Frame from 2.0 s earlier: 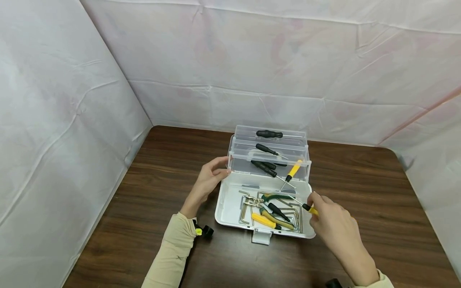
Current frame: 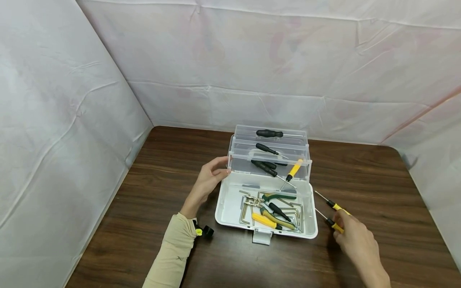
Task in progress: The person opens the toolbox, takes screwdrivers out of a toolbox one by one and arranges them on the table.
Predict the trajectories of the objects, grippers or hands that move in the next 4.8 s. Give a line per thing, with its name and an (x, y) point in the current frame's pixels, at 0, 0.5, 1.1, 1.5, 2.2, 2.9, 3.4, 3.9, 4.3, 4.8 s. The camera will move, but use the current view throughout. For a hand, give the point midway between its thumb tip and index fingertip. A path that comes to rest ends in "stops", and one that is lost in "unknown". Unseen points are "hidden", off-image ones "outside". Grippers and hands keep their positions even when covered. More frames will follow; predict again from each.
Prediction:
right hand: (336, 227) (336, 229) (337, 231) (337, 227) (336, 199) (301, 183) (283, 194) (270, 208) (263, 213) (258, 219)

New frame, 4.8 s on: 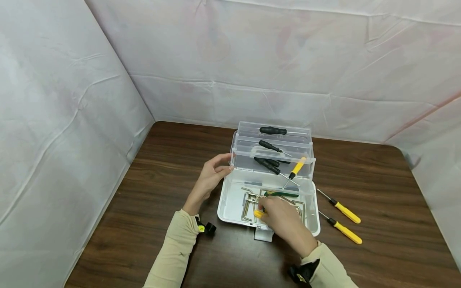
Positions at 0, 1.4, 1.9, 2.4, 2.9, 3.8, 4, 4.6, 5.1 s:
yellow-handled screwdriver with black collar: (261, 215) (262, 219) (264, 214) (274, 209) (300, 208) (342, 207) (342, 208) (337, 210) (336, 210)
right hand: (261, 216) (260, 220) (258, 215) (265, 209) (290, 205) (328, 201) (330, 203) (326, 207) (325, 208)

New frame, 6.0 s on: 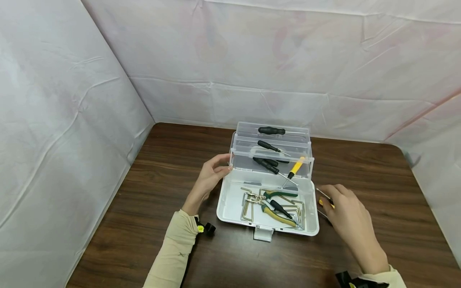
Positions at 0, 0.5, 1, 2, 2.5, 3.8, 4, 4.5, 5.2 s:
black-handled screwdriver: (284, 213) (284, 213) (284, 213) (284, 213) (280, 208) (291, 205) (300, 203) (328, 199) (333, 207)
right hand: (321, 197) (307, 197) (298, 203) (279, 209) (277, 208) (285, 205) (295, 202) (321, 198) (328, 206)

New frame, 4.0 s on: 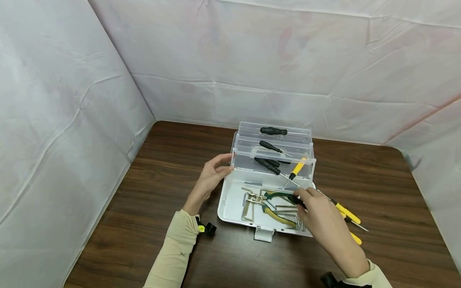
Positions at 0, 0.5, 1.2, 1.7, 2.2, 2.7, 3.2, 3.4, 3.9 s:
black-handled screwdriver: (303, 204) (331, 200) (335, 208) (333, 210) (330, 212) (335, 217) stops
right hand: (296, 203) (323, 199) (329, 208) (326, 210) (326, 212) (328, 205) (334, 186) (330, 176) (305, 155)

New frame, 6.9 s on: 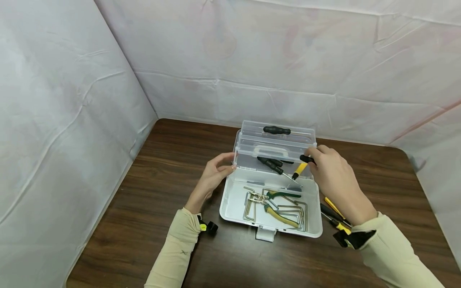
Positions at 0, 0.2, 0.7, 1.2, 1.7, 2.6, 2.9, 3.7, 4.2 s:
small black-handled screwdriver: (313, 162) (320, 168) (340, 186) (338, 201) (327, 204) (328, 204) (334, 210) (334, 210) hidden
right hand: (308, 162) (316, 167) (331, 186) (331, 199) (326, 202) (326, 202) (331, 195) (313, 153) (283, 139)

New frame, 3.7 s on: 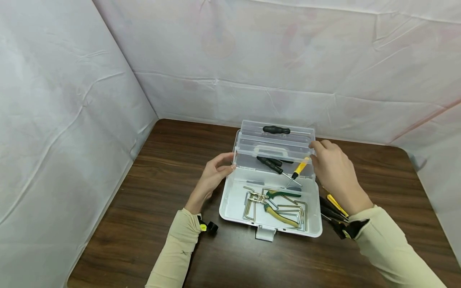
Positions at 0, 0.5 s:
right hand: (312, 152) (283, 138)

